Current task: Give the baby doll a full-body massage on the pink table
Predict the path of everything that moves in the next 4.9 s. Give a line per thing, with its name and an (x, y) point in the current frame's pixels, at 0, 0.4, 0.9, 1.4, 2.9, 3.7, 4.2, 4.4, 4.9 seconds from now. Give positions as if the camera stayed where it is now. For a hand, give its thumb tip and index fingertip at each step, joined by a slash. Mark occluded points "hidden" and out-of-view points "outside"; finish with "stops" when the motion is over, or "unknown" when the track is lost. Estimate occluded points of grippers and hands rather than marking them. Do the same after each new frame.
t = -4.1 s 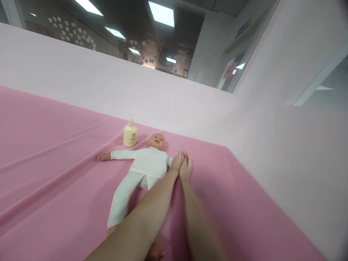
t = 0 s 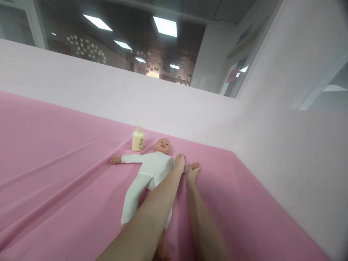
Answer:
left hand: (183, 152)/(186, 154) (147, 145)/(150, 144) (125, 158)/(130, 158) (128, 153)/(128, 149) (143, 172)/(148, 158) (146, 170)/(147, 166) (144, 170)/(148, 166) (144, 170)/(149, 166) (143, 169)/(147, 159)

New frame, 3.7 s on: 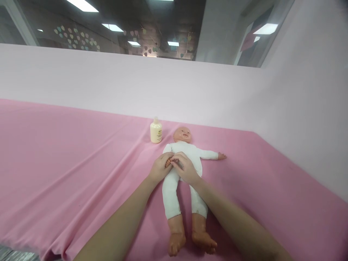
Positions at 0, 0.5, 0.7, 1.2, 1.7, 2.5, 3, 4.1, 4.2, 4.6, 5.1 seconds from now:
left hand: (174, 163)/(175, 158) (172, 162)/(175, 158) (172, 162)/(176, 158) (170, 161)/(171, 151) (168, 161)/(173, 153) (170, 162)/(174, 154) (171, 163)/(174, 154) (172, 161)/(174, 158) stops

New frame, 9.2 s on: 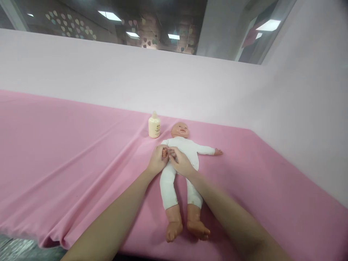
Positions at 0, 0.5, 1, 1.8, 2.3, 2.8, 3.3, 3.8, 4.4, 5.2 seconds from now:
left hand: (167, 155)/(169, 151) (168, 151)/(168, 149) (169, 152)/(169, 152) (166, 149)/(168, 157) (169, 151)/(171, 157) (172, 153)/(171, 158) (171, 153)/(172, 152) (171, 154)/(172, 149) (165, 157)/(172, 147) (170, 155)/(170, 150)

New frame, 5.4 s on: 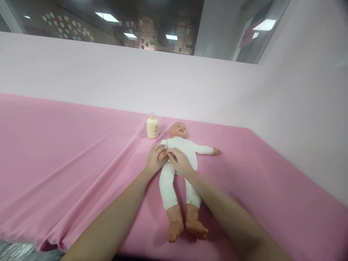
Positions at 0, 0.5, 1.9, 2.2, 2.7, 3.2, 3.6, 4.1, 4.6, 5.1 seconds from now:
left hand: (169, 155)/(168, 151) (166, 153)/(166, 151) (164, 150)/(164, 147) (159, 147)/(162, 146) (155, 146)/(158, 143) (139, 146)/(142, 140) (139, 149)/(138, 139) (142, 146)/(139, 139) (193, 204)/(194, 175) (197, 211)/(195, 182)
right hand: (170, 154)/(166, 154) (171, 156)/(165, 154) (170, 156)/(165, 150) (170, 156)/(165, 152) (170, 157)/(164, 156) (169, 160)/(164, 161) (177, 191)/(169, 180) (179, 240)/(175, 229) (199, 199)/(192, 182) (203, 194)/(187, 187)

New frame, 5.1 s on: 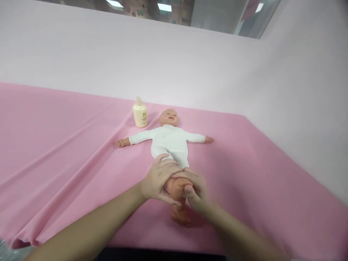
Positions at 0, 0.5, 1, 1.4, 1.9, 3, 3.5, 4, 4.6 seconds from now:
left hand: (182, 202)/(182, 173) (175, 197)/(182, 181) (177, 197)/(178, 188) (177, 198)/(177, 190) (170, 189)/(176, 191) (179, 189)/(179, 178) (180, 194)/(178, 180) (180, 187)/(180, 181) (178, 181)/(176, 181)
right hand: (186, 187)/(171, 179) (174, 192)/(171, 182) (177, 192)/(174, 185) (177, 193)/(175, 188) (175, 195)/(174, 188) (176, 188)/(174, 182) (182, 182)/(175, 182) (183, 180)/(177, 177) (183, 177)/(177, 175)

